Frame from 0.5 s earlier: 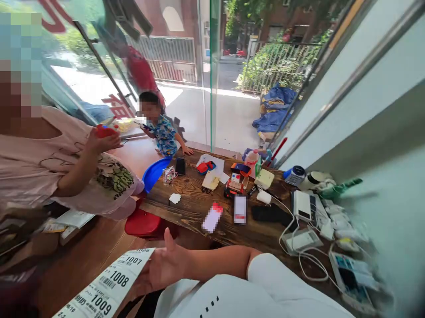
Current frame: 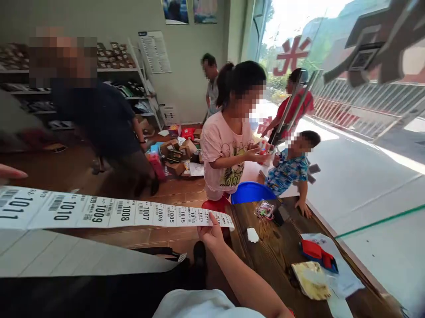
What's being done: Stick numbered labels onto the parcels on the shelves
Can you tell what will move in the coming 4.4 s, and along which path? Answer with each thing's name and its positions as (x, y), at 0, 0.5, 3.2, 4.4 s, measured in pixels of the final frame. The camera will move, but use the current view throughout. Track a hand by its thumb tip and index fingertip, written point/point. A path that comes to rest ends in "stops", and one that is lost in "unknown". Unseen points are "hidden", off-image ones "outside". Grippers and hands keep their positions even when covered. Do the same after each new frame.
strip of numbered labels: (106, 214) (80, 177) outside (32, 89)
right hand: (208, 211)/(205, 211) (143, 161)/(146, 164) outside (37, 81)/(38, 82)

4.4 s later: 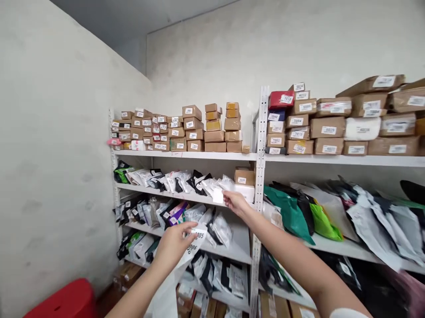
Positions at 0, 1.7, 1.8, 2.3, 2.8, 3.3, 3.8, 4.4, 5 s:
strip of numbered labels: (189, 252) (200, 166) (200, 166) (199, 166) (200, 161) (197, 160) (198, 161) (201, 156) (200, 158)
label 1005: (198, 235) (206, 154) (206, 154) (208, 156) (205, 143) (210, 138) stops
label 1006: hidden hidden hidden hidden (206, 148) (204, 144) (206, 144) (208, 129) (210, 129)
label 1007: hidden hidden hidden hidden (205, 153) (202, 150) (204, 149) (205, 144) (201, 140)
left hand: (197, 233)/(198, 225) (204, 152)/(205, 152) (204, 152)/(204, 153) (204, 153)/(204, 154) (203, 147)/(203, 149) (199, 145)/(201, 147) (201, 143)/(202, 146) (202, 145)/(204, 145) (199, 142)/(200, 140)

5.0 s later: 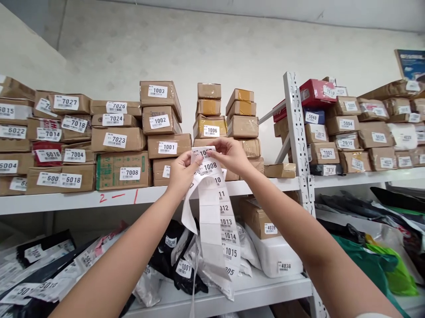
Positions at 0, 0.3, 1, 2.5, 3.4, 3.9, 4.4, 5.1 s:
strip of numbered labels: (212, 212) (210, 199) (199, 193) (200, 184) (182, 201) (195, 198) (235, 212) (260, 229)
label 1007: (203, 153) (204, 139) (209, 108) stops
label 1008: (208, 167) (207, 153) (201, 146) (207, 84) stops
label 1010: (212, 175) (211, 168) (202, 163) (197, 147) (185, 157) (195, 153) (224, 171) (248, 184)
label 1011: hidden (214, 182) (201, 177) (194, 157) (178, 167) (193, 165) (241, 187) (270, 200)
label 1012: hidden hidden (204, 191) (203, 173) (187, 182) (199, 180) (240, 202) hidden
label 1013: hidden hidden hidden (207, 187) (189, 195) (202, 194) (245, 215) hidden
label 1014: hidden hidden hidden (211, 197) (190, 207) (204, 205) hidden hidden
left hand: (204, 157)/(203, 153) (204, 140)/(202, 152) (195, 151)/(194, 155) (189, 147)/(189, 155) (174, 157)/(174, 166) (185, 155)/(184, 163) (231, 174)/(229, 179) (258, 186)/(256, 195)
right hand: (207, 151)/(207, 146) (210, 132)/(211, 132) (211, 107)/(215, 104) (206, 77)/(207, 80) (205, 86)/(205, 84) (206, 105)/(202, 102) (240, 173)/(237, 166) (265, 190)/(258, 184)

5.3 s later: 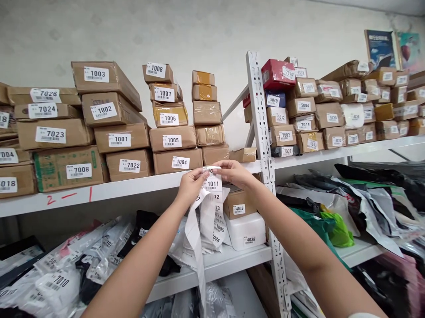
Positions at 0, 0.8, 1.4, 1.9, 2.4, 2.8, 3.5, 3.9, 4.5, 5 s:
strip of numbered labels: (208, 210) (213, 214) (250, 214) (275, 233) (206, 218) (198, 211) (232, 215) (232, 214) (198, 212) (192, 212)
label 1010: (211, 170) (210, 156) (215, 155) stops
label 1011: (212, 184) (210, 173) (232, 177) (268, 185) (207, 136) stops
label 1012: hidden (213, 186) (243, 195) (272, 203) (206, 182) (201, 176) (227, 172) (229, 169) (208, 113) (209, 111)
label 1013: hidden (220, 199) hidden hidden (212, 196) (202, 191) (225, 189) (237, 188) (200, 180) (194, 179)
label 1014: hidden (220, 210) hidden hidden (217, 211) (210, 204) hidden hidden (202, 195) (197, 195)
left hand: (211, 173)/(212, 170) (215, 180)/(212, 189) unknown
right hand: (213, 172)/(213, 169) (218, 155)/(217, 150) (255, 191)/(260, 175) (268, 191)/(271, 186) (210, 135)/(213, 134) (208, 143)/(209, 135) (235, 183)/(237, 175) (235, 171)/(237, 168) (212, 110)/(214, 110) (210, 116)/(211, 113)

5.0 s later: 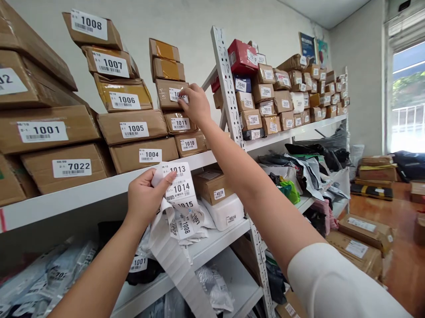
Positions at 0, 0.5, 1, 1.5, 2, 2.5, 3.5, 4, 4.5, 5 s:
strip of numbered labels: (177, 208) (186, 204) (200, 215) (184, 255) (159, 193) (164, 189) (188, 190) (174, 206) (153, 210) (144, 210)
label 1013: (175, 170) (182, 162) (194, 169) (192, 187) (164, 70) (168, 69) (167, 72) stops
label 1014: (179, 188) (187, 182) (200, 188) (178, 174) (156, 161) (163, 161) (185, 151) (168, 55) (162, 55) (176, 63)
left hand: (175, 176)/(168, 181) (180, 168)/(176, 175) (198, 173)/(195, 179) (187, 204)/(186, 205) (152, 174)/(152, 177) (158, 173)/(155, 176) (180, 155)/(180, 156) (172, 183)/(159, 198) (145, 196)/(129, 213) (136, 193)/(124, 210)
right hand: (180, 98)/(181, 95) (185, 137)/(179, 140) (200, 174)/(205, 167) (182, 198)/(189, 195) (161, 70)/(163, 70) (164, 77)/(165, 61) (185, 152)/(186, 146) (178, 58)/(174, 52) (170, 55)/(164, 39) (157, 54)/(180, 46)

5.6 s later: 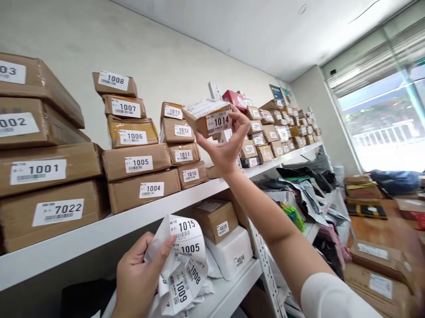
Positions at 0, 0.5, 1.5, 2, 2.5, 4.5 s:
strip of numbered labels: (183, 262) (189, 290) (175, 304) (158, 307) (141, 311) outside
small cardboard box with yellow tape: (209, 118) (209, 143) (206, 123) (167, 92) (160, 99) hidden
label 1014: (218, 121) (221, 151) (222, 141) (170, 89) (166, 99) hidden
left hand: (172, 237)/(159, 258) (179, 260)/(165, 283) (164, 279)/(148, 310) unknown
right hand: (197, 132)/(222, 108) (201, 163)/(223, 160) (198, 148)/(213, 151) (158, 81)/(170, 86) (154, 96)/(170, 91) outside

